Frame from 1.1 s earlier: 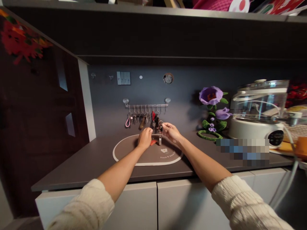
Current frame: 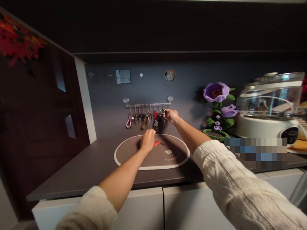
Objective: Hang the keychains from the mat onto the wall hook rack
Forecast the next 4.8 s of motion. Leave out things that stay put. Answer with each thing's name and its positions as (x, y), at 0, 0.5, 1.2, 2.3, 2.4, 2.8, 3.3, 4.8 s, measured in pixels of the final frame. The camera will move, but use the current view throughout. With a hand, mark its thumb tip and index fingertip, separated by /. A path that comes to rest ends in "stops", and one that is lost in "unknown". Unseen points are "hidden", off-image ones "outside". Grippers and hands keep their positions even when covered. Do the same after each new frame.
key with orange-red tag: (157, 143) (157, 143) (157, 143) (154, 143) (154, 143) (156, 142) (157, 137) (171, 112)
right hand: (166, 111)/(165, 110) (165, 115)/(165, 115) (168, 120)/(168, 118) (156, 139)/(157, 141) (156, 139)/(156, 140) (157, 136)/(157, 138) (158, 131)/(158, 133) (171, 108)/(171, 109)

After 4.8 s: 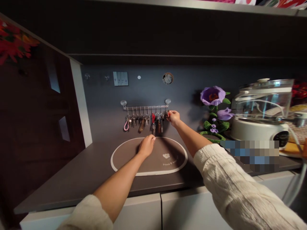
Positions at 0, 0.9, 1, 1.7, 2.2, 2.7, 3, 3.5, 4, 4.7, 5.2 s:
pink loop keychain: (127, 125) (127, 125) (127, 125) (127, 125) (127, 125) (129, 120) (132, 119) (139, 116) (136, 123) (138, 150) (138, 149)
dark strap keychain with metal ring: (162, 124) (162, 124) (162, 124) (162, 124) (162, 124) (161, 120) (160, 117) (162, 116) (161, 127) (161, 147) (161, 147)
keychain with red fob: (153, 119) (153, 119) (153, 119) (153, 119) (153, 119) (153, 119) (152, 115) (153, 116) (153, 116) (152, 117) (153, 112)
left hand: (154, 138)/(155, 142) (154, 140)/(152, 132) (153, 141)/(147, 127) (141, 166)/(126, 137) (132, 136)/(123, 123) (137, 120)/(130, 118) (142, 116)/(136, 118) (138, 112)/(137, 112) (143, 123)/(139, 118) (145, 153)/(143, 141) (143, 152)/(142, 141)
right hand: (168, 110)/(169, 112) (169, 123)/(169, 122) (165, 126)/(166, 121) (160, 158)/(167, 132) (163, 129)/(167, 122) unknown

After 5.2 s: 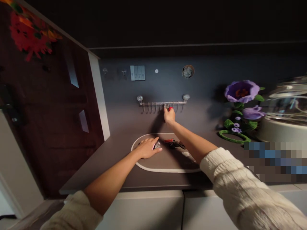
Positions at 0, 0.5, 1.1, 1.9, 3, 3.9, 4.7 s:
keychain with red fob: (170, 109) (168, 124) (171, 131) (178, 145) stops
silver key bunch: (159, 145) (158, 144) (158, 144) (157, 145) (157, 145) (156, 145) (151, 141)
left hand: (162, 149)/(159, 138) (160, 146)/(157, 139) (162, 140)/(157, 139) (142, 132)/(141, 151) (153, 138)/(153, 139) (152, 140)/(154, 141) (147, 133)/(149, 132)
right hand: (165, 108)/(165, 110) (164, 126)/(164, 128) (172, 137)/(173, 145) (187, 130)/(191, 148) (160, 134)/(158, 134) (159, 138)/(157, 139) (156, 135)/(155, 135)

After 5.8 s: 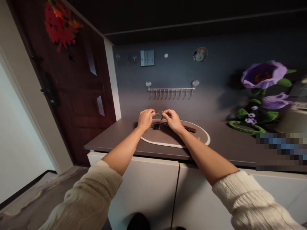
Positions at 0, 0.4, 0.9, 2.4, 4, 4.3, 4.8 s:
pink loop keychain: (157, 116) (160, 123) (161, 126) (156, 109) hidden (149, 105) (149, 105)
left hand: (154, 113)/(155, 113) (159, 118)/(161, 117) (161, 116)/(161, 118) (148, 112)/(150, 114) (146, 113)/(148, 115) (146, 113)/(148, 115) (152, 117)/(154, 118)
right hand: (163, 113)/(163, 115) (166, 110)/(165, 112) (162, 112)/(162, 114) (160, 101)/(162, 103) unknown

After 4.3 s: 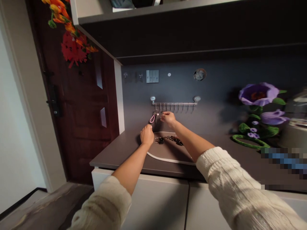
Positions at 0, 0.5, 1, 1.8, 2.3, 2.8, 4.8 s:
black-headed key on ring: (160, 141) (160, 141) (164, 139) (163, 137) (161, 134) (163, 136) (160, 115)
left hand: (150, 127)/(152, 128) (157, 131)/(158, 132) (163, 141)/(162, 141) (163, 135)/(163, 136) (160, 131)/(160, 131) (163, 132)/(162, 132) (155, 130)/(156, 133)
right hand: (163, 115)/(163, 113) (168, 129)/(168, 127) (166, 140)/(164, 140) (165, 138)/(164, 137) (164, 133)/(164, 133) (164, 134)/(165, 135) (159, 109)/(158, 111)

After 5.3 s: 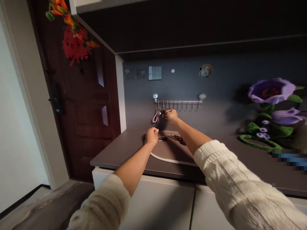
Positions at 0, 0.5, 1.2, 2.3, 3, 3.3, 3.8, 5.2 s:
small dark key bunch: (163, 139) (163, 139) (163, 139) (165, 138) (164, 135) (164, 136) (166, 135) (166, 113)
left hand: (157, 130)/(159, 133) (158, 133)/(160, 133) (161, 137)/(162, 138) (164, 134)/(165, 136) (161, 130)/(162, 132) stops
right hand: (166, 112)/(165, 113) (170, 123)/(169, 123) (171, 136)/(170, 138) (169, 135)/(168, 137) (166, 132)/(167, 134) (166, 132)/(168, 134) (169, 132)/(169, 133) (168, 108)/(167, 109)

